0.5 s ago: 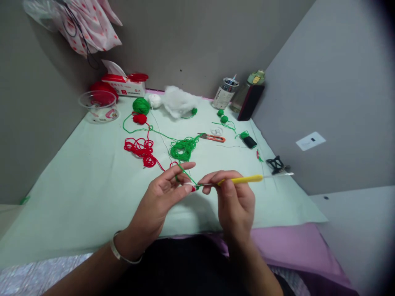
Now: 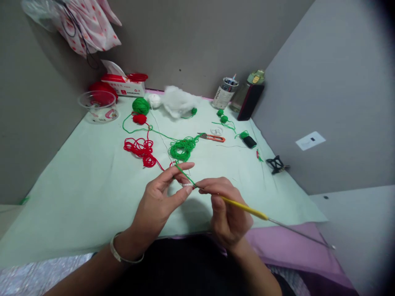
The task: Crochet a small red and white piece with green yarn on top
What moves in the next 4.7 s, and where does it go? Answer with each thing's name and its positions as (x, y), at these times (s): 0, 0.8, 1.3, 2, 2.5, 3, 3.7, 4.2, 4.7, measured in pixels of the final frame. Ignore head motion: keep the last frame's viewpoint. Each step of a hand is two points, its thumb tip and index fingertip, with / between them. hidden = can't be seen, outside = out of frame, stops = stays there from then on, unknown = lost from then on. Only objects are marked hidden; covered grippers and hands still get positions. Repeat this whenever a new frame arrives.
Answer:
yellow-handled crochet hook: (244, 207) (215, 220) (241, 178) (333, 178) (257, 171) (252, 185) (248, 178) (251, 206) (247, 188)
small red, white and green crochet piece: (189, 187) (200, 192) (208, 196) (372, 239) (233, 186) (212, 190) (200, 190) (195, 186) (205, 186)
loose green yarn: (183, 151) (183, 153) (185, 153) (179, 142) (174, 132) (173, 134) (172, 136) (169, 136) (168, 137)
left hand: (193, 184)/(193, 166) (198, 182)/(197, 166) (198, 191)/(192, 183) unknown
right hand: (213, 195)/(202, 190) (200, 191)/(191, 185) (231, 178)/(220, 186) (295, 177)/(275, 180) (243, 168)/(233, 174) (231, 180)/(219, 182) (232, 176)/(218, 183) (216, 194)/(204, 191) (224, 181)/(214, 182)

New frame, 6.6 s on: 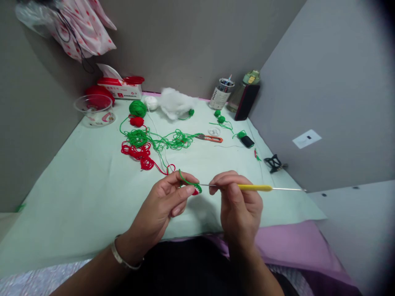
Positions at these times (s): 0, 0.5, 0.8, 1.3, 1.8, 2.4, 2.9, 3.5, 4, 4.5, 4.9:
yellow-handled crochet hook: (251, 187) (252, 207) (242, 221) (261, 199) (247, 208) (238, 180) (245, 209) (244, 186) (246, 189) (236, 178) (229, 216)
small red, white and green crochet piece: (196, 190) (196, 189) (196, 189) (196, 188) (197, 190) (198, 191) (191, 189) (193, 187) (190, 182) (194, 190) (187, 187)
left hand: (200, 184)/(197, 184) (200, 186)/(194, 186) (201, 186)/(195, 181) (198, 184)/(197, 179) (201, 186)/(198, 178) (201, 188)/(196, 162) (198, 187)/(192, 163) (198, 183)/(198, 167) (195, 180)/(196, 168) (199, 187)/(198, 169) (196, 187)/(191, 164)
right hand: (229, 182)/(217, 185) (221, 194)/(209, 192) (214, 198)/(203, 192) (233, 186)/(221, 185) (216, 193)/(205, 191) (225, 177)/(214, 183) (217, 197)/(203, 195) (220, 182)/(207, 184) (217, 183)/(205, 182) (221, 177)/(208, 182) (202, 198)/(191, 192)

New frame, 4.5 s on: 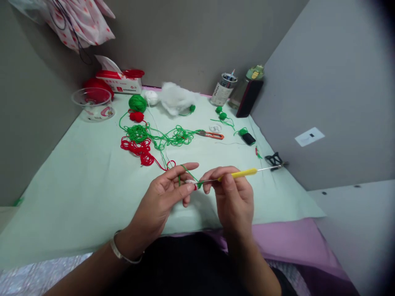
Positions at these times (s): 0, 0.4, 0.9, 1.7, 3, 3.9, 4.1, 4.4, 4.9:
yellow-handled crochet hook: (239, 174) (231, 212) (236, 186) (238, 174) (236, 189) (238, 182) (240, 175) (246, 183) (226, 222)
small red, white and green crochet piece: (196, 186) (188, 182) (199, 185) (198, 185) (200, 186) (199, 186) (197, 186) (192, 186) (191, 186)
left hand: (201, 182)/(200, 165) (197, 182)/(193, 160) (202, 180)/(199, 161) (202, 181)/(202, 166) (203, 180)/(199, 161) (201, 181)/(202, 167) (201, 182)/(200, 167) (199, 183)/(198, 166) (199, 184)/(195, 162)
right hand: (224, 173)/(211, 178) (204, 194)/(193, 188) (214, 179)/(202, 179) (222, 173)/(210, 177) (212, 180)/(201, 180) (216, 176)/(205, 177) (224, 173)/(213, 178) (222, 181)/(210, 183) (202, 194)/(190, 191)

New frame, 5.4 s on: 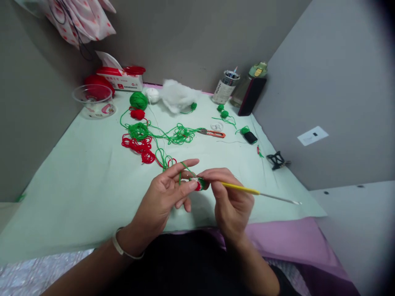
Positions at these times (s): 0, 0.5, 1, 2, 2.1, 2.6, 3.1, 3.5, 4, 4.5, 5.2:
yellow-handled crochet hook: (237, 187) (234, 186) (247, 188) (212, 173) (215, 181) (228, 189) (242, 191) (234, 176) (245, 186) (249, 192) (238, 185)
small red, white and green crochet piece: (199, 184) (199, 184) (191, 183) (179, 180) (181, 186) (190, 187) (185, 176) (195, 184) (189, 184) (190, 179) (195, 183)
left hand: (202, 181)/(199, 161) (200, 179)/(199, 160) (198, 181)/(197, 162) (185, 168)/(181, 169) (189, 169)/(184, 172) (194, 179)/(193, 175) (190, 173)/(192, 161) (197, 179)/(198, 163) (193, 180)/(194, 165) (195, 175)/(197, 163) (198, 177)/(197, 162)
right hand: (207, 182)/(197, 178) (214, 176)/(204, 177) (219, 183)/(206, 182) (305, 184)/(305, 172) (284, 188)/(290, 178) (202, 183)/(192, 180) (212, 180)/(201, 177) (215, 173)/(205, 176) (219, 182)/(207, 184) (218, 182)/(204, 181) (215, 177)/(204, 180)

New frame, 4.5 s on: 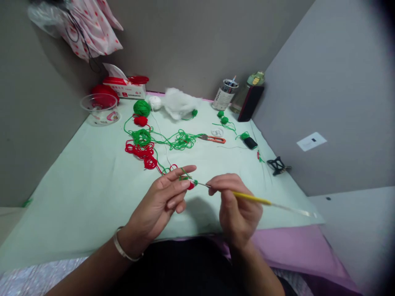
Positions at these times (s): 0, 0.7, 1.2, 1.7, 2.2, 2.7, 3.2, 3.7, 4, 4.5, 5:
yellow-handled crochet hook: (249, 197) (238, 191) (245, 182) (243, 208) (223, 217) (234, 192) (244, 183) (248, 192) (247, 191) (244, 191) (246, 197)
small red, white and green crochet piece: (192, 184) (197, 189) (198, 193) (194, 186) (195, 195) (199, 191) (194, 192) (196, 192) (196, 193) (197, 195) (198, 192)
left hand: (197, 181)/(199, 168) (200, 183)/(199, 168) (199, 185)/(200, 172) (199, 184)/(198, 169) (201, 185)/(202, 173) (203, 187)/(199, 165) (200, 189)/(201, 176) (201, 189)/(201, 174) stops
right hand: (219, 188)/(206, 187) (217, 183)/(206, 186) (226, 181)/(213, 187) (211, 193)/(201, 187) (202, 194)/(194, 188) (210, 187)/(201, 185) (227, 179)/(217, 183) (227, 187)/(216, 189) (225, 187)/(215, 189) (223, 188)/(212, 191) (221, 189)/(211, 189)

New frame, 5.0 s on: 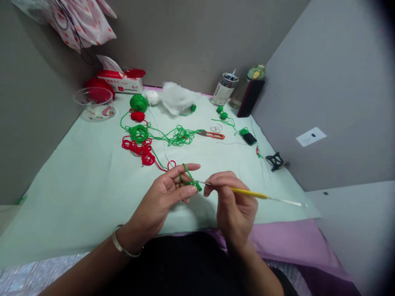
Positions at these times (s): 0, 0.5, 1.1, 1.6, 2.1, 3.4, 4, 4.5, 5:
yellow-handled crochet hook: (246, 192) (240, 191) (216, 225) (236, 192) (233, 190) hidden (216, 219) (236, 179) (244, 186)
small red, white and green crochet piece: (197, 187) (197, 188) (191, 186) (198, 189) (199, 189) (194, 198) (197, 192) (200, 187) (195, 188)
left hand: (202, 186)/(200, 167) (199, 181)/(189, 154) (202, 185)/(187, 155) (204, 186)/(198, 162) (201, 183)/(201, 171) (199, 182)/(199, 165) (200, 182)/(200, 167) (200, 182)/(202, 168) (198, 185)/(198, 168)
right hand: (220, 184)/(210, 185) (220, 184)/(210, 184) (198, 197)/(188, 190) (205, 185)/(195, 182) (211, 181)/(202, 182) unknown

